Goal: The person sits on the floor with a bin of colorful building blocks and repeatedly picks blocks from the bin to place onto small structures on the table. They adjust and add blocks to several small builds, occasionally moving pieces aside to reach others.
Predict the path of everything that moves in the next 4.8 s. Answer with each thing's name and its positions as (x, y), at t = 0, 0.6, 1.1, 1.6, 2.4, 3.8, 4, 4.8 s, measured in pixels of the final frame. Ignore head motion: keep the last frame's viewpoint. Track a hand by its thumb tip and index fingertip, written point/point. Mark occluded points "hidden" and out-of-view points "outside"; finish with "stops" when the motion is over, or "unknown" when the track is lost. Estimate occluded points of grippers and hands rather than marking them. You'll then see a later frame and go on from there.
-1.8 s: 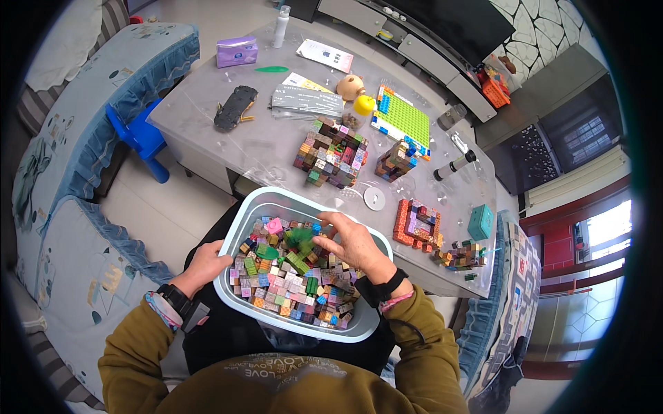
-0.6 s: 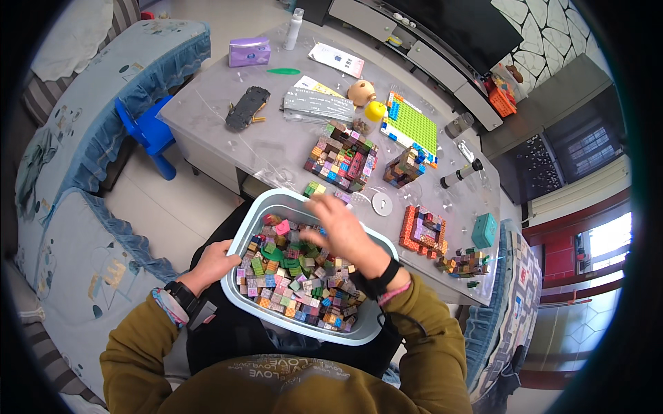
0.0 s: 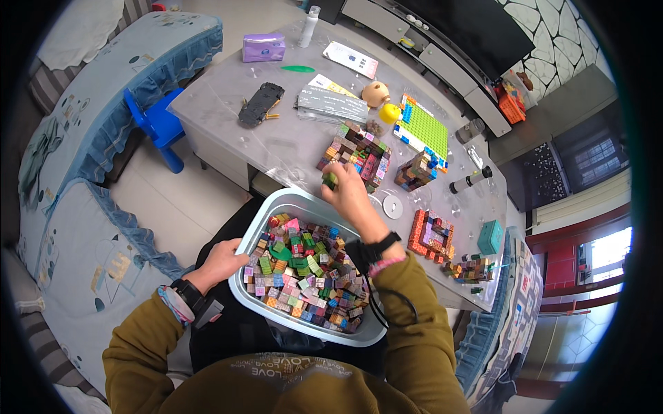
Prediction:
pink and red block wall section: hidden hidden hidden hidden (341, 137) (310, 240) hidden hidden
dark multicolored block wall section: hidden hidden hidden hidden (369, 140) (369, 140) (369, 140) (352, 139)
right hand: (321, 192)/(322, 174) (351, 206)/(346, 197) (355, 192)/(361, 163) (325, 170)/(323, 151) (321, 243)/(315, 210) (328, 232)/(317, 221) (323, 250)/(309, 217) (347, 154)/(343, 137)

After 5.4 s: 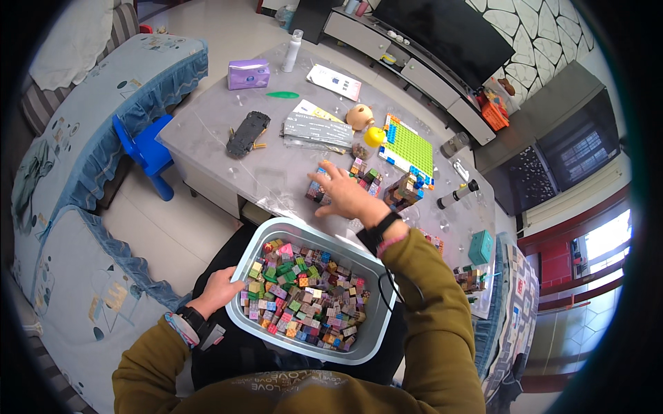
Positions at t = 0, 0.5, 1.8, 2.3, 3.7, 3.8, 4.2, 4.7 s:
pink and purple block wall section: (358, 193) (358, 193) (361, 178) (354, 241) hidden hidden hidden hidden
green and brown block cluster: hidden hidden hidden hidden (356, 184) (356, 184) (357, 192) (342, 250)
right hand: (319, 218)/(309, 177) (350, 173)/(358, 154) (355, 189)/(367, 168) (351, 223)/(354, 210) (342, 203)/(363, 167) (339, 203)/(357, 168) (348, 200)/(358, 180) (337, 259)/(335, 239)

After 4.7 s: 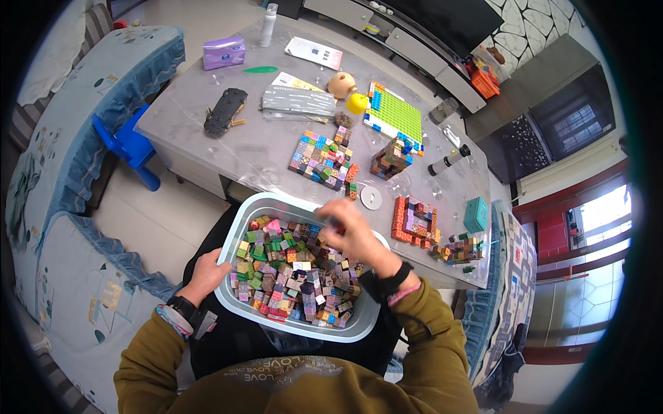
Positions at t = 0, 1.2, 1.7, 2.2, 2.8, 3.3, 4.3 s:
orange-red block cluster: (352, 180) (351, 177) (306, 268) hidden hidden hidden hidden
small green and orange toy figure: hidden hidden hidden hidden (296, 132) (268, 143) (268, 143)
right hand: (325, 233)/(322, 211) (345, 185)/(352, 161) (332, 218)/(338, 200) (329, 147)/(335, 141) (304, 135)/(309, 127) (326, 183)/(336, 152) (325, 177)/(326, 161)

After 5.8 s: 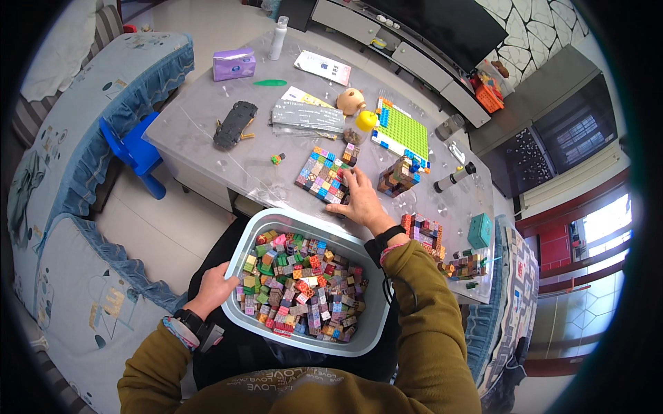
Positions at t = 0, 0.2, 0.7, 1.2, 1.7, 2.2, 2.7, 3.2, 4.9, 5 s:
small multicolored block cluster: hidden hidden hidden hidden hidden hidden hidden (346, 203) (354, 185) (356, 185)
right hand: (327, 209)/(347, 170) (326, 212)/(339, 178) (345, 213)/(350, 183) (360, 191)/(358, 184) (350, 215)/(356, 200) (322, 203)/(337, 162) (322, 205)/(335, 167) (338, 217)/(347, 179) (348, 199)/(356, 171) (350, 198)/(358, 171)

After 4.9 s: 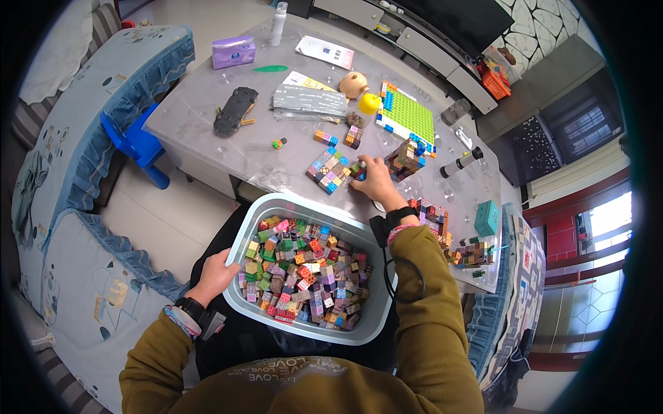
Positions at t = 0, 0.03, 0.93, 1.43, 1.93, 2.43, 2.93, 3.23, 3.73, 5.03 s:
multicolored block base slab: (330, 170) (330, 170) (322, 170) (327, 173) (355, 230) hidden hidden hidden hidden hidden
orange, purple and blue block strip: (326, 138) (326, 138) (326, 138) (326, 138) (326, 138) (326, 138) (333, 150) (326, 183) hidden hidden
pink and brown block stack: (353, 137) (353, 137) (353, 137) (353, 137) (353, 137) (353, 137) (353, 137) (353, 137) (353, 137) (325, 192)
right hand: (352, 183)/(360, 156) (354, 183)/(362, 156) (312, 178)/(326, 148) (317, 190)/(330, 159) (349, 257)/(350, 214) (339, 174)/(336, 151) (335, 155)/(333, 148) (328, 197)/(321, 181) (290, 214)/(285, 196) (321, 202)/(323, 179)

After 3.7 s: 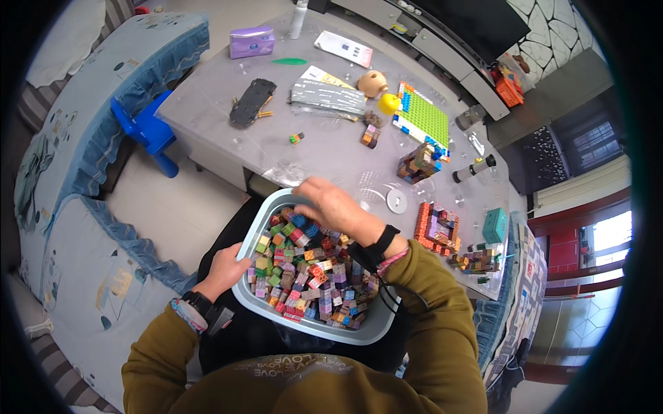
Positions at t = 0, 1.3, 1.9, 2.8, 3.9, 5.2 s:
pink and brown block stack: (371, 136) (340, 190) hidden hidden hidden hidden
small blue and white block toy: hidden hidden (436, 149) (441, 151) (444, 152) (337, 184)
left hand: (249, 259)/(252, 248) (248, 259)/(251, 248) (242, 257)/(247, 246) (235, 259)/(240, 250) (234, 259)/(239, 250) (243, 260)/(246, 250)
right hand: (304, 210)/(300, 192) (336, 200)/(339, 177) (424, 182)/(445, 163) (432, 162)/(440, 144) (433, 154)/(440, 137) (346, 196)/(347, 175)

